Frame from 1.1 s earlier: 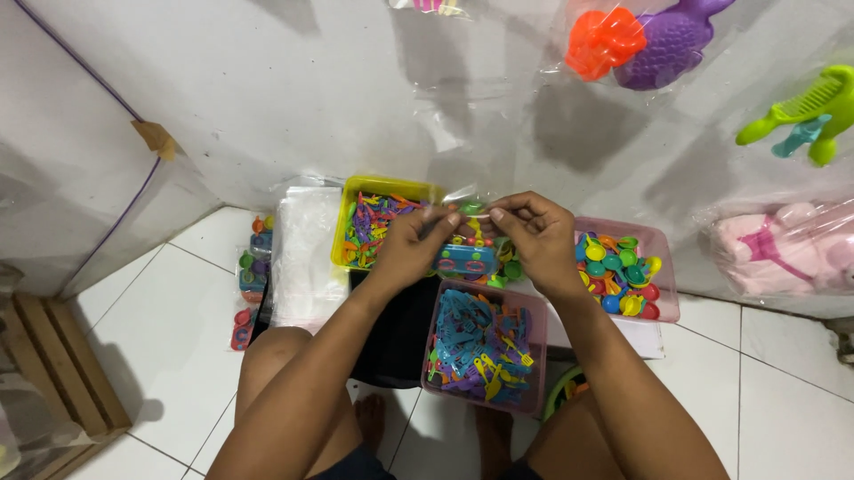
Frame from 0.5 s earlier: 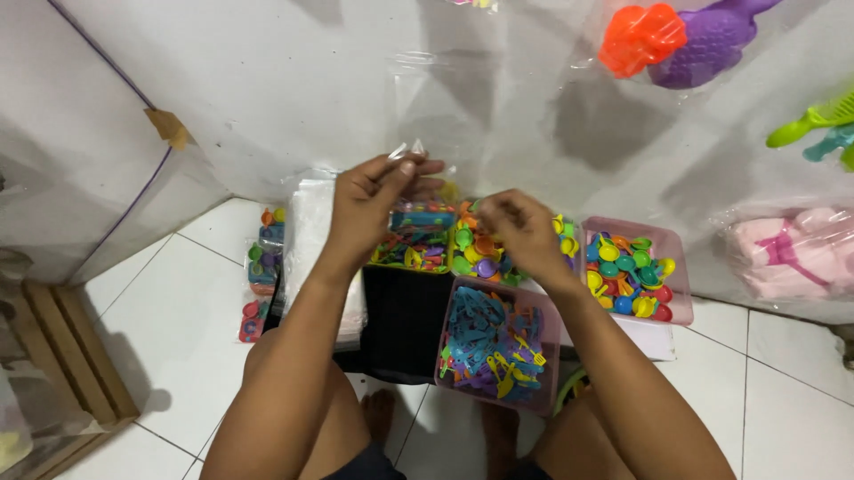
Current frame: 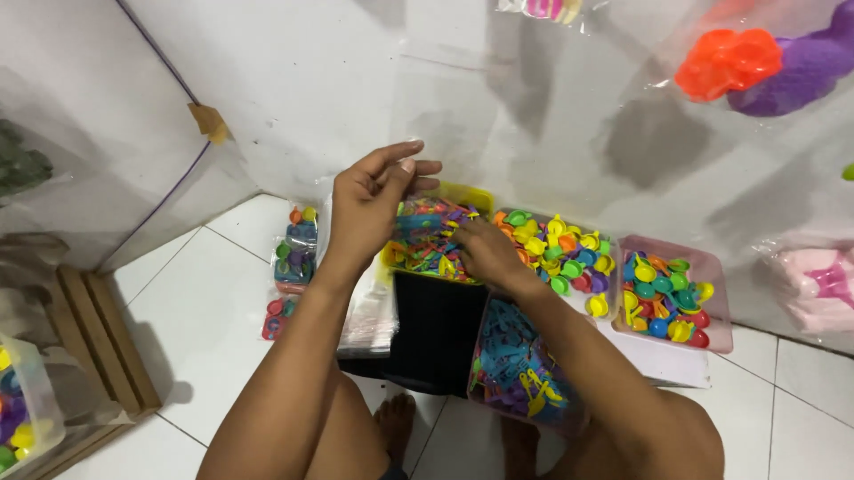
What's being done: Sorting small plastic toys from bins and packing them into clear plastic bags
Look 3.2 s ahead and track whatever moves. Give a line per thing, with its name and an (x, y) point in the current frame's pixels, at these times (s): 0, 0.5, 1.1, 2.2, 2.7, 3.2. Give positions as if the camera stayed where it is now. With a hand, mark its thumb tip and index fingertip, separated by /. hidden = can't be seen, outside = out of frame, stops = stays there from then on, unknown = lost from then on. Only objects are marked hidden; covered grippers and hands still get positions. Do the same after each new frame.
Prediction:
clear plastic bag with colorful toys: (438, 153) (422, 155) (411, 152) (379, 134) (383, 135) (475, 239)
small purple plastic toy utensil: hidden hidden hidden hidden (434, 214) (524, 193)
left hand: (408, 166)/(420, 144) (393, 165)/(409, 148) (379, 158)/(396, 142) (355, 137)/(370, 126) (359, 141)/(375, 128) (474, 236)/(489, 223)
right hand: (462, 254)/(454, 242) (488, 208)/(489, 201) (475, 224)/(473, 214) (408, 237)/(406, 226) (442, 215)/(443, 200) (542, 200)/(543, 185)

